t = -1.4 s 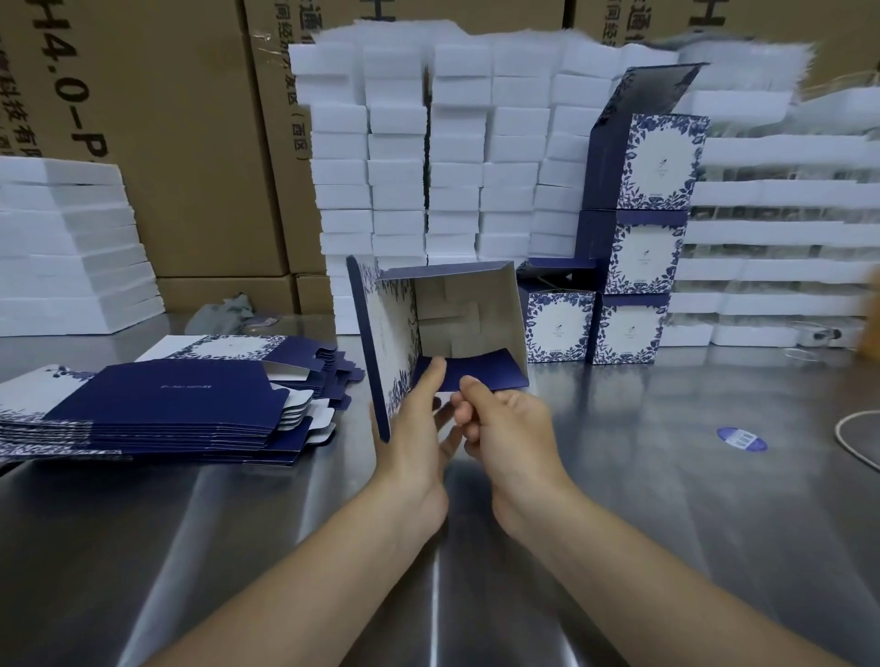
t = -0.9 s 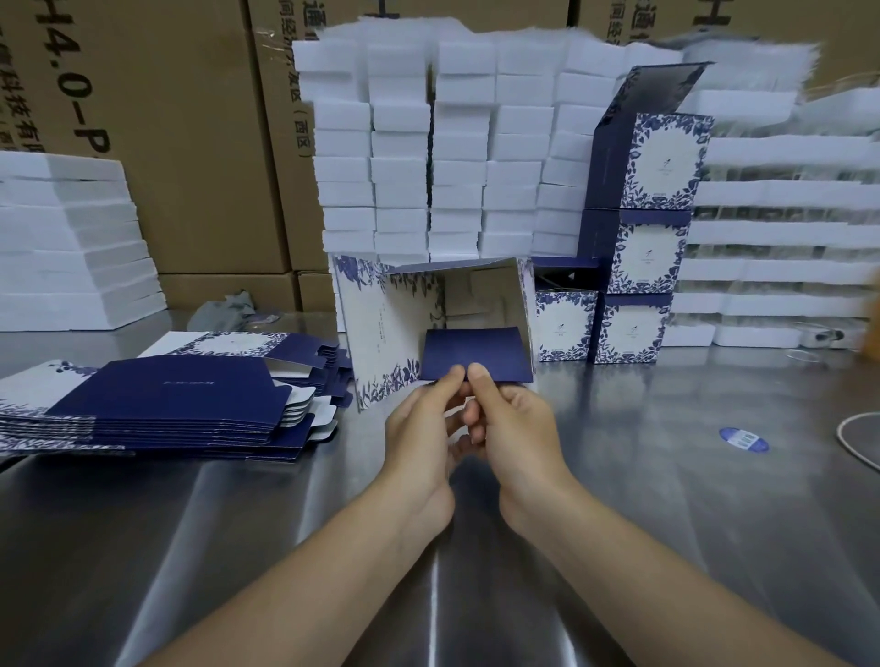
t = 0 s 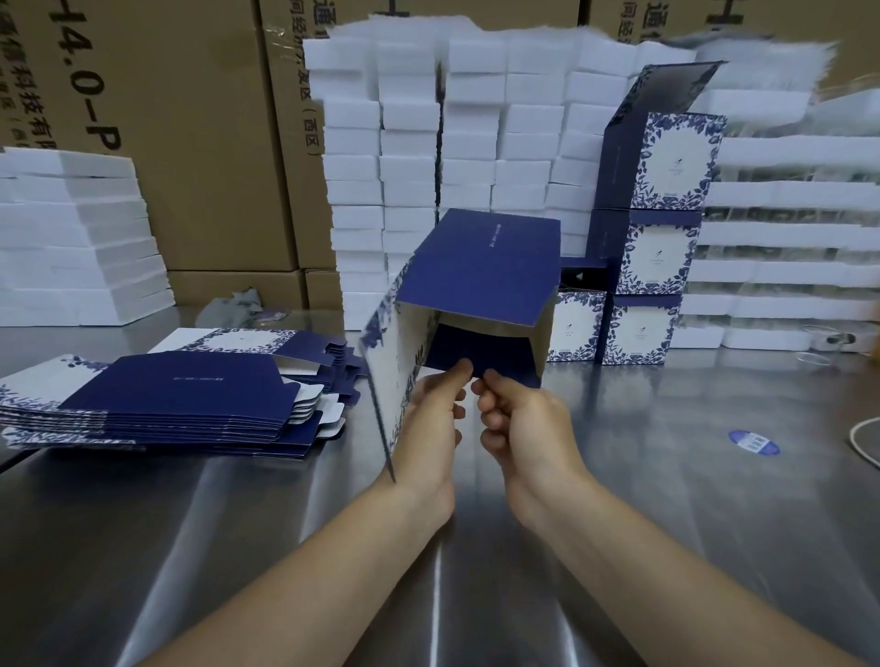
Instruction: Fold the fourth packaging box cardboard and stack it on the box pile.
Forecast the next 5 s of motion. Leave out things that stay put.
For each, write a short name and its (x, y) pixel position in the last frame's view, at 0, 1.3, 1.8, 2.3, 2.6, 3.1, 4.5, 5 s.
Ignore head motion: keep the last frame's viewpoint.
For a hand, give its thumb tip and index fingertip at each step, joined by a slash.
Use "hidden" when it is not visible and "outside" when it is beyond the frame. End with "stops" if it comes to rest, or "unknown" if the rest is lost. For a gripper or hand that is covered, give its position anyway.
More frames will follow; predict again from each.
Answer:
navy floral packaging box: (474, 303) (471, 307) (459, 305) (477, 330) (495, 339) (503, 321) (494, 287) (497, 288)
left hand: (463, 364)/(469, 380) (424, 351)/(432, 378) (420, 350)/(430, 377) (413, 381)/(416, 380) (445, 368)/(464, 373) (488, 348)/(435, 282) (484, 360)/(474, 381) (459, 355)/(477, 382)
right hand: (482, 380)/(471, 391) (491, 369)/(480, 387) (481, 354)/(515, 340) (514, 325)/(531, 297) (558, 332)/(556, 347) (498, 362)/(494, 372) (519, 359)/(504, 372) (527, 359)/(517, 380)

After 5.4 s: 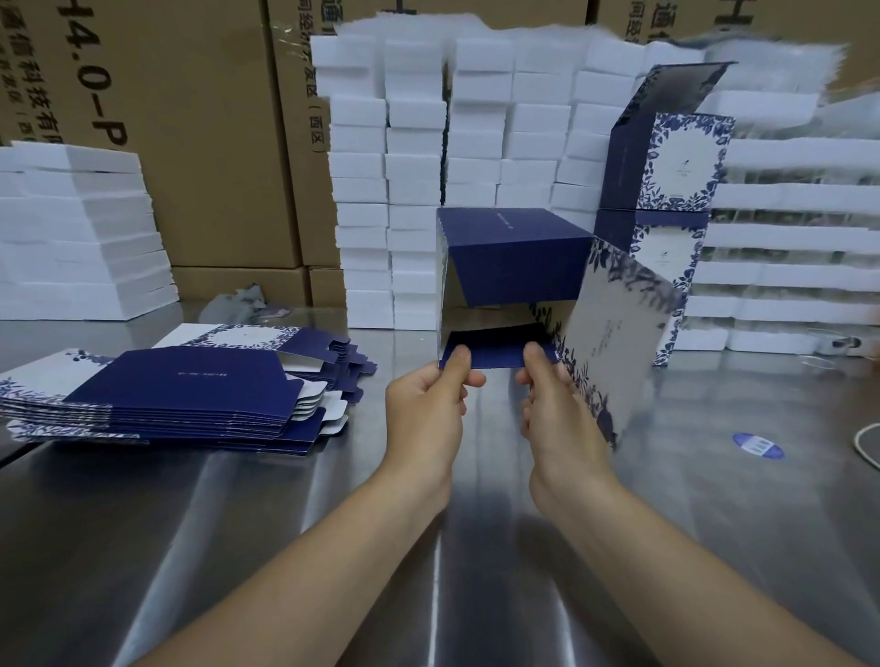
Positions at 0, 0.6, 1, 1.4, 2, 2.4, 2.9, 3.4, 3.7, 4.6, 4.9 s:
navy floral packaging box: (512, 286) (499, 276) (500, 286) (480, 282) (463, 344) (472, 374) (477, 401) stops
left hand: (463, 348)/(482, 387) (448, 338)/(474, 378) (465, 346)/(478, 379) (442, 350)/(469, 379) (402, 320)/(396, 369) (387, 295)/(427, 298) (430, 328)/(442, 338) (482, 368)/(479, 355) (482, 367)/(483, 359) (448, 365)/(448, 351) (436, 364)/(436, 352)
right hand: (529, 346)/(521, 382) (542, 333)/(525, 367) (526, 339)/(514, 373) (513, 361)/(503, 378) (485, 362)/(525, 297) (515, 335)/(510, 342) (529, 337)/(515, 363) (502, 369)/(496, 354) (495, 365)/(489, 362) (515, 365)/(511, 362) (520, 366)/(522, 362)

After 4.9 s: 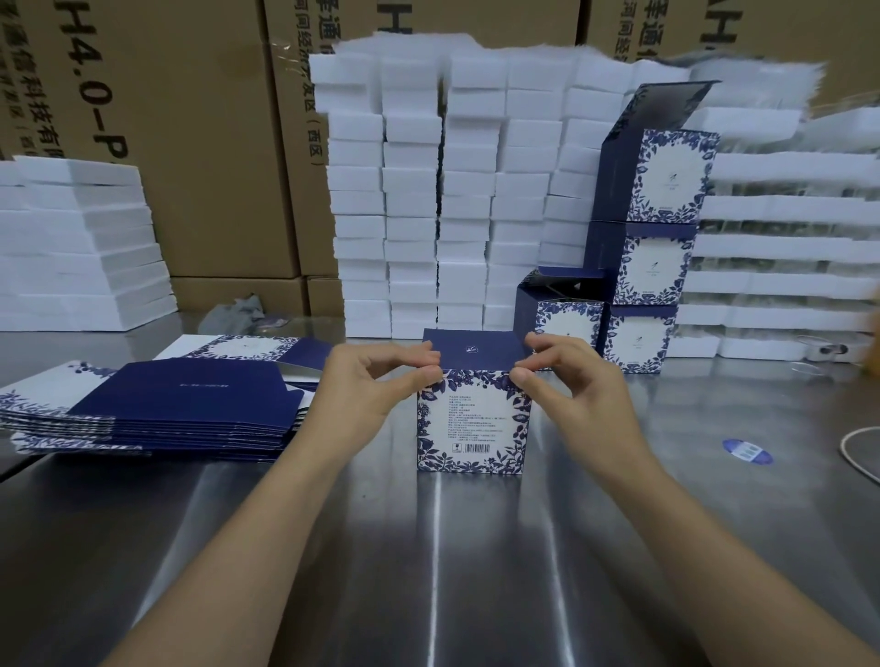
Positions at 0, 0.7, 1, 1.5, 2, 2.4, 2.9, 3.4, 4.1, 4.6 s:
navy floral packaging box: (473, 404) (478, 386) (480, 393) (478, 393) (479, 392) (478, 391) (475, 396) (463, 399) (488, 377) (543, 236)
left hand: (434, 375)/(434, 363) (439, 401)/(451, 327) (461, 395)/(465, 349) (474, 384)/(476, 372) (466, 379)/(469, 384) (450, 372)/(453, 370) (447, 372)/(448, 356) (440, 364)/(431, 338) (474, 358)/(470, 330) (444, 373)/(453, 358)
right hand: (515, 376)/(518, 372) (520, 397)/(520, 324) (510, 398)/(514, 352) (498, 389)/(495, 380) (510, 383)/(508, 386) (520, 382)/(521, 378) (505, 384)/(506, 363) (526, 389)/(501, 358) (462, 410)/(495, 343) (527, 241)/(585, 190)

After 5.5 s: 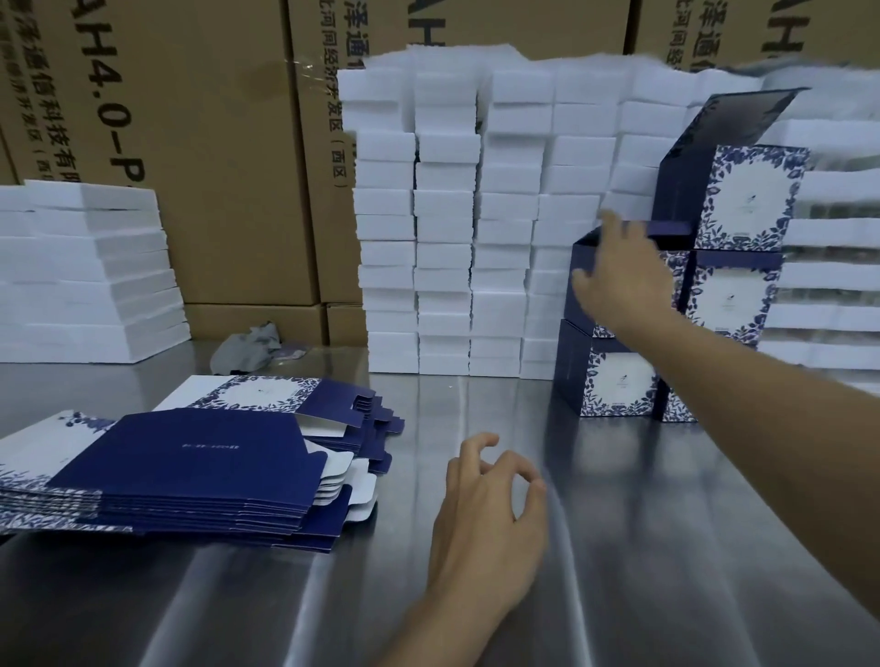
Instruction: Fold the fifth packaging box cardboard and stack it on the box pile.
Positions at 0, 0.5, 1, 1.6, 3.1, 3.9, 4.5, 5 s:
navy floral packaging box: (612, 282) (635, 282) stops
navy floral box cardboard blank: (213, 428) (205, 428) (350, 339) (524, 460) (537, 407) (553, 391) (564, 411) (551, 462)
right hand: (575, 274)/(601, 223) (316, 421)/(319, 383) (454, 289)/(444, 286) (580, 494)/(569, 431) (587, 441)/(591, 487) (663, 395)/(617, 407) (671, 392)/(643, 404) (656, 403)/(624, 412)

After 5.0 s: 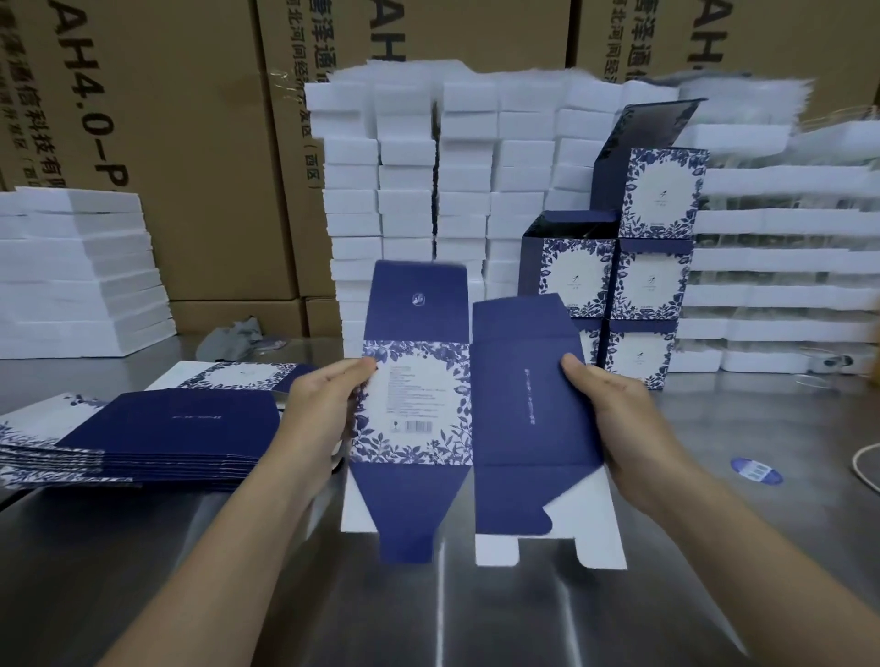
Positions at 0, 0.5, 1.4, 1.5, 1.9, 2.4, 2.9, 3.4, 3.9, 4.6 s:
navy floral box cardboard blank: (472, 406) (486, 403) (455, 392) (451, 396) (449, 417) (437, 402) (441, 387) (479, 408) (475, 407) (477, 390)
left hand: (372, 362)/(384, 368) (391, 359)/(411, 381) (365, 356)/(388, 375) (365, 357)/(385, 379) (409, 349)/(405, 344) (424, 376)/(388, 334) (384, 375)/(401, 350) (415, 379)/(408, 331) (411, 399)/(441, 383) (451, 452)/(435, 377)
right hand: (561, 360)/(538, 369) (586, 344)/(556, 367) (537, 387)/(517, 411) (526, 398)/(527, 375) (476, 527)/(481, 413) (496, 420)/(489, 425) (506, 424)/(493, 386) (564, 404)/(553, 421) (558, 425)/(520, 389) (515, 437)/(525, 372)

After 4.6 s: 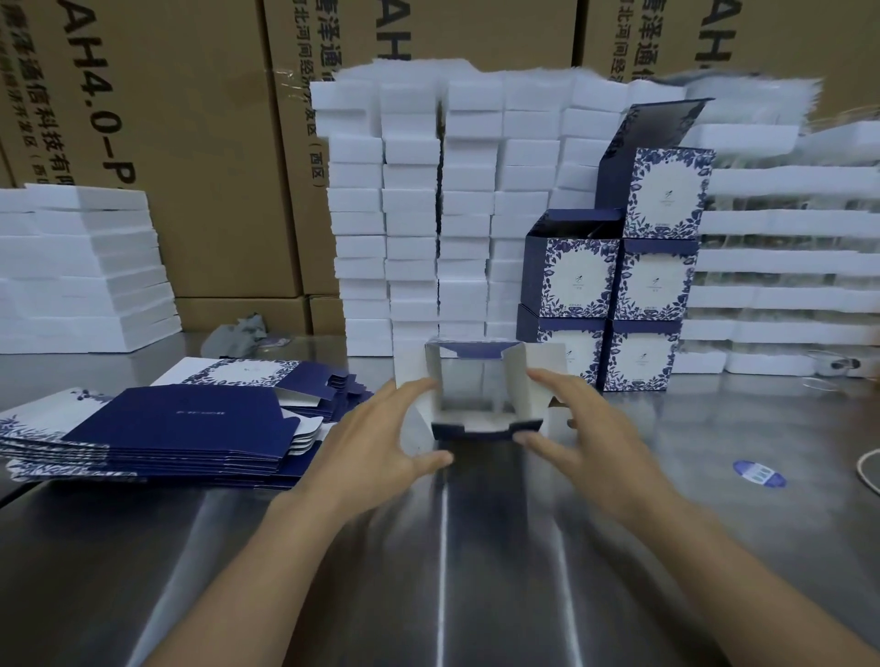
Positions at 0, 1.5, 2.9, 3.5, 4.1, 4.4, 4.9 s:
navy floral box cardboard blank: (478, 389) (500, 361) (484, 351) (466, 358) (493, 366) (514, 348) (514, 339)
left hand: (452, 450)/(437, 376) (472, 408)/(483, 445) (460, 418)/(462, 442) (433, 408)/(434, 451) (446, 397)/(427, 451) (484, 399)/(439, 441) (484, 410)/(472, 439)
right hand: (516, 436)/(527, 371) (526, 392)/(508, 417) (519, 418)/(511, 439) (531, 368)/(541, 413) (527, 384)/(524, 427) (539, 396)/(519, 413) (502, 413)/(514, 442)

